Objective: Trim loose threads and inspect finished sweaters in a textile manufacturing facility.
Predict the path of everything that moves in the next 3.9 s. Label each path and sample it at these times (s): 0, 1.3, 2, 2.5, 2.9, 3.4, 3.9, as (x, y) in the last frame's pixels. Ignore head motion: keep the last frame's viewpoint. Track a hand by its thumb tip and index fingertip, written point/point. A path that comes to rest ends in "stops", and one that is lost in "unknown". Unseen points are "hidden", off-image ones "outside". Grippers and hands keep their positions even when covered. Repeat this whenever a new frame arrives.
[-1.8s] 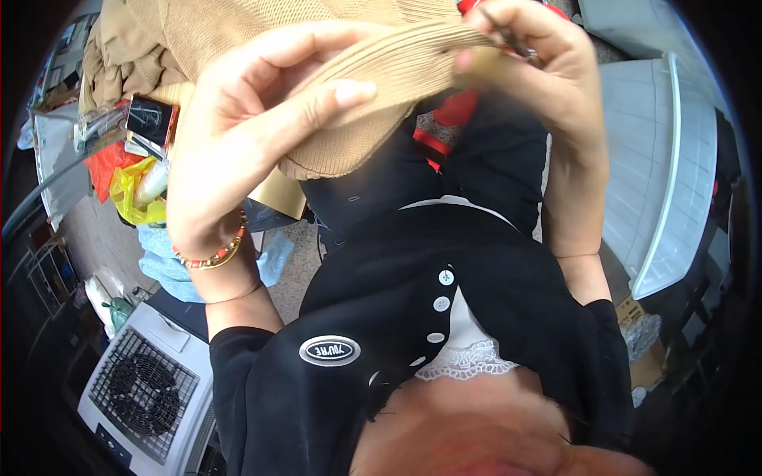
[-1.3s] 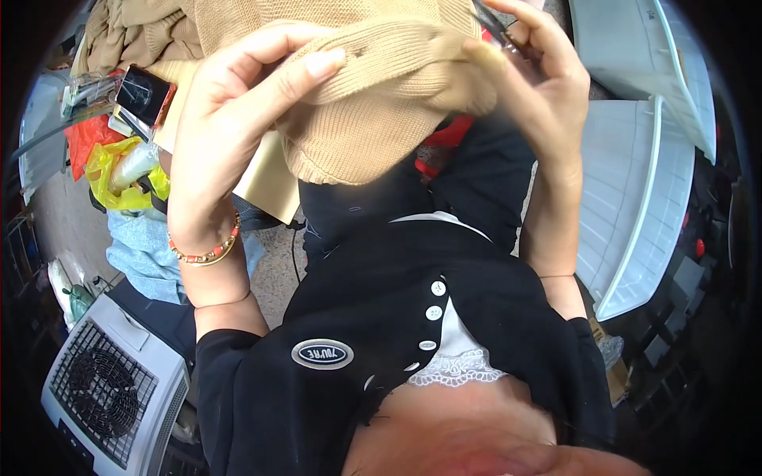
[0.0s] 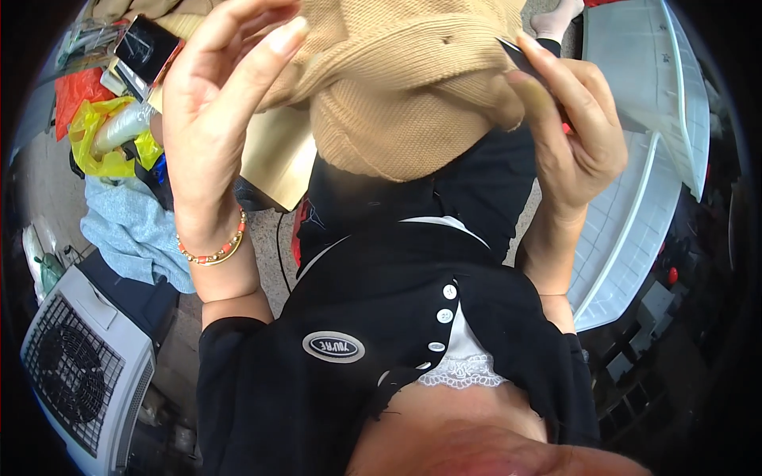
tan knit cardigan: (399, 77) (381, 77) (400, 35) outside hidden (606, 109) hidden
black thread snips: (524, 62) (504, 51) (601, 48) (573, 53) (584, 98) (589, 133) (590, 154)
left hand: (271, 33)/outside (349, 13)/outside (338, 10)/outside outside unknown
right hand: (506, 82)/(526, 41) (447, 62)/(436, 16) (551, 45)/(555, 27) (532, 36)/(534, 32) unknown

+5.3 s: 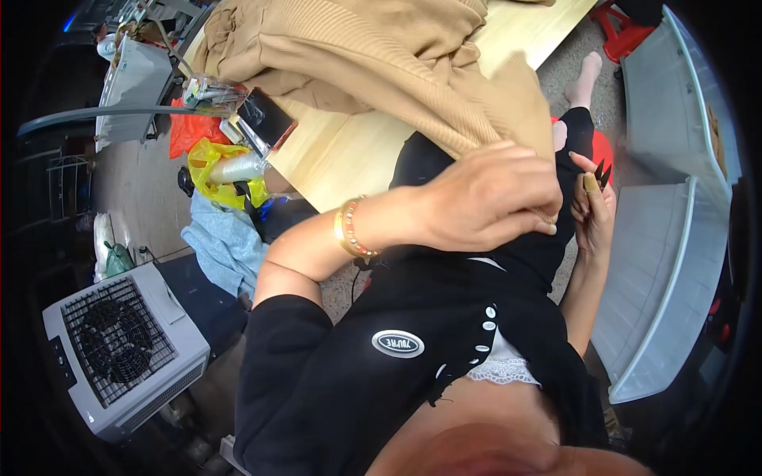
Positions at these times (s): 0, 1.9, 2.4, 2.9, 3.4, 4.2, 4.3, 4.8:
tan knit cardigan: (399, 59) (532, 87) (481, 64) (499, 72) (445, 77) (417, 102) (453, 182) (428, 145)
black thread snips: (601, 178) hidden hidden hidden (540, 117) (607, 121) (637, 211) (543, 129)
left hand: (546, 232)/(538, 215) (379, 81)/(380, 71) (303, 64)/(278, 73) (367, 44)/(349, 32) (401, 110)/(388, 68) (193, 155)/(212, 123) (235, 272)/(236, 234) (335, 123)/(334, 114)

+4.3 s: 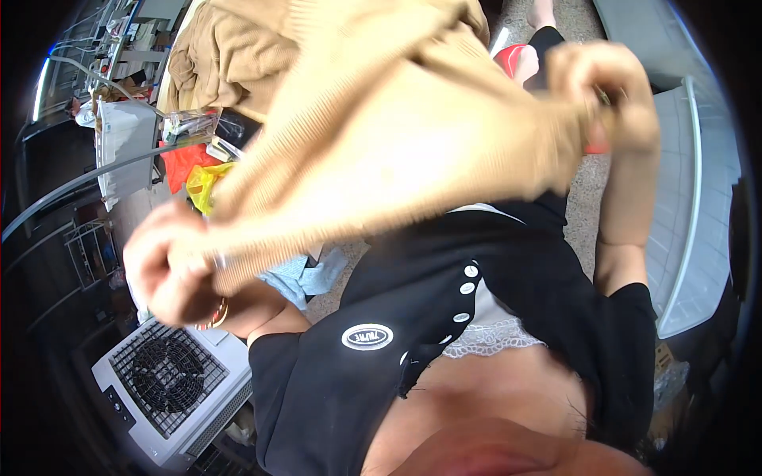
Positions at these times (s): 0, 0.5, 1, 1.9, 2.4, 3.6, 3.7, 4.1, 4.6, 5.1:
tan knit cardigan: (393, 131) (396, 106) (433, 106) (434, 123) (441, 122) (451, 125) (451, 125) (450, 125) (449, 124) (413, 117)
black thread snips: (610, 98) (489, 51) (501, 67) (499, 73) (506, 103) (480, 105) (479, 105) (471, 105) (472, 99) (505, 94)
left hand: (195, 266)/(198, 236) (290, 115)/(289, 107) (418, 63)/(420, 41) (440, 103)/(434, 82) (442, 100)/(436, 78) (438, 105)/(431, 82) (438, 105)/(431, 82) (437, 107)/(430, 81) (441, 104)/(432, 77) (366, 67)/(369, 60)
right hand: (582, 148)/(574, 107) (469, 60)/(459, 66) (478, 77)/(456, 45) (464, 95)/(454, 98) (487, 117)/(494, 74) (490, 120)/(486, 87) (491, 120)/(486, 88) (486, 114)/(477, 87) (484, 114)/(483, 82) (494, 114)/(499, 73)

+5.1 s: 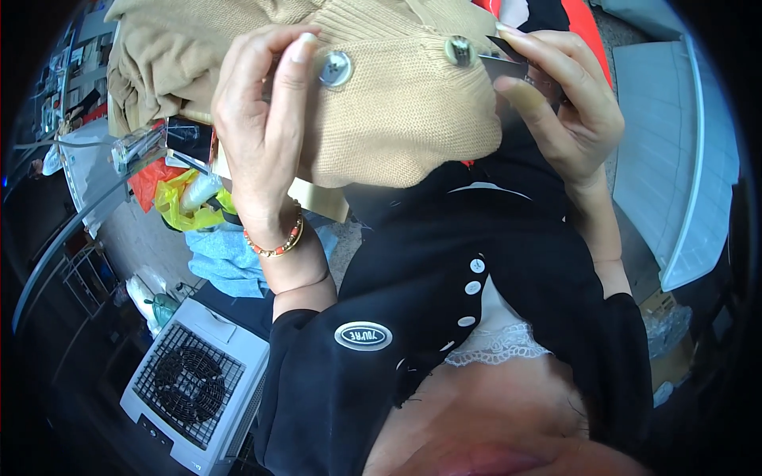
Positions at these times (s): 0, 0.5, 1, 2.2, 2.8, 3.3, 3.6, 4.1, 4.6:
tan knit cardigan: (387, 101) (382, 111) (376, 110) (367, 115) (354, 112) (361, 109) (358, 109) stops
black thread snips: (514, 62) (458, 76) (414, 80) (405, 72) (362, 79) (347, 45) (355, 63) (354, 48) (334, 45)
left hand: (309, 45)/(313, 33) (347, 102)/(318, 76) (340, 71)/(327, 60) (331, 56)/(328, 49) (309, 53)/(313, 43) (306, 52)/(312, 43) (302, 48)/(307, 38) (305, 49)/(308, 38) (315, 52)/(315, 48)
right hand: (499, 88)/(506, 34) (454, 105)/(435, 57) (418, 107)/(391, 64) (425, 92)/(393, 52) (378, 86)/(358, 55) (387, 48)/(370, 20) (367, 44)/(351, 27) (387, 57)/(375, 28) (373, 40)/(348, 7)

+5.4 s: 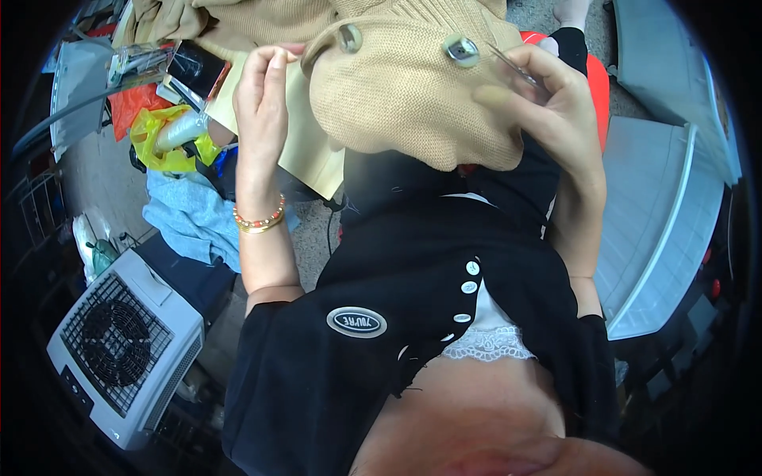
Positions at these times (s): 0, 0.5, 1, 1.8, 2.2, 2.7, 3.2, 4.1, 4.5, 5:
tan knit cardigan: (405, 83) (420, 128) (423, 94) (424, 104) (436, 100) (435, 98) (440, 96) (437, 101) (438, 99) (420, 97)
black thread snips: (524, 75) (654, 164) (542, 112) (486, 90) (501, 78) (472, 59) (487, 57) (497, 61) (487, 54) (532, 72)
left hand: (287, 56)/(299, 52) (291, 95)/(304, 78) (382, 76)/(370, 51) (419, 66)/(416, 55) (416, 33)/(414, 20) (417, 16)/(410, 5) (423, 8)/outside (421, 11)/outside (426, 14)/outside (304, 40)/(284, 16)
right hand: (481, 96)/(493, 69) (616, 169)/(630, 143) (509, 112)/(510, 78) (484, 101)/(489, 49) (487, 96)/(503, 42) (473, 75)/(483, 39) (483, 72)/(494, 36) (499, 78)/(496, 32) (494, 72)/(486, 32) (513, 89)/(521, 39)

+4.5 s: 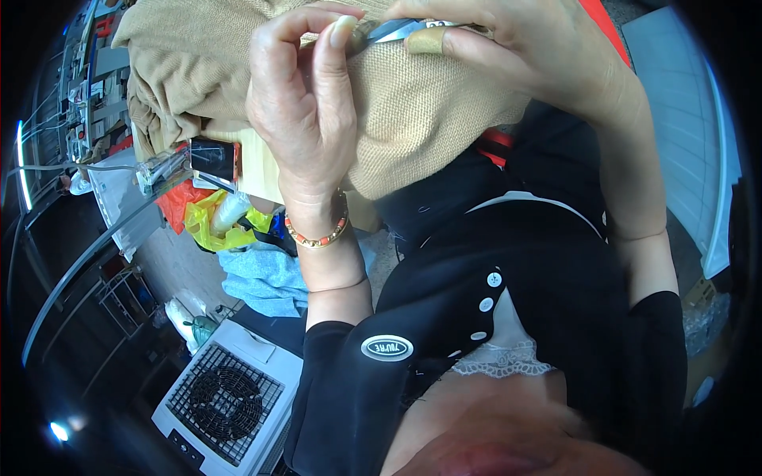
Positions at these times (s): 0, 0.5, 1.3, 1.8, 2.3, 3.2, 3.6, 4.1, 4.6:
tan knit cardigan: (399, 101) (380, 109) (382, 112) (429, 103) (416, 114) (387, 111) (385, 106) (379, 110) (389, 112)
black thread snips: (407, 29) (468, 15) (466, 41) (567, 10) (550, 66) (417, 69) (400, 61) (390, 62) (387, 59)
left hand: (326, 31)/(316, 17) (258, 112)/(231, 102) (341, 130)/(317, 98) (369, 94)/(360, 81) (379, 109)/(365, 88) (337, 49)/(326, 44) (335, 47)/(325, 39) (348, 54)/(326, 48) (353, 76)/(337, 69)
right hand: (425, 43)/(392, 8) (464, 47)/outside (431, 73)/(425, 35) (523, 22)/outside (511, 77)/(477, 33) (428, 90)/(396, 30) (416, 91)/(407, 56) (415, 82)/(401, 51) (393, 72)/(378, 38)

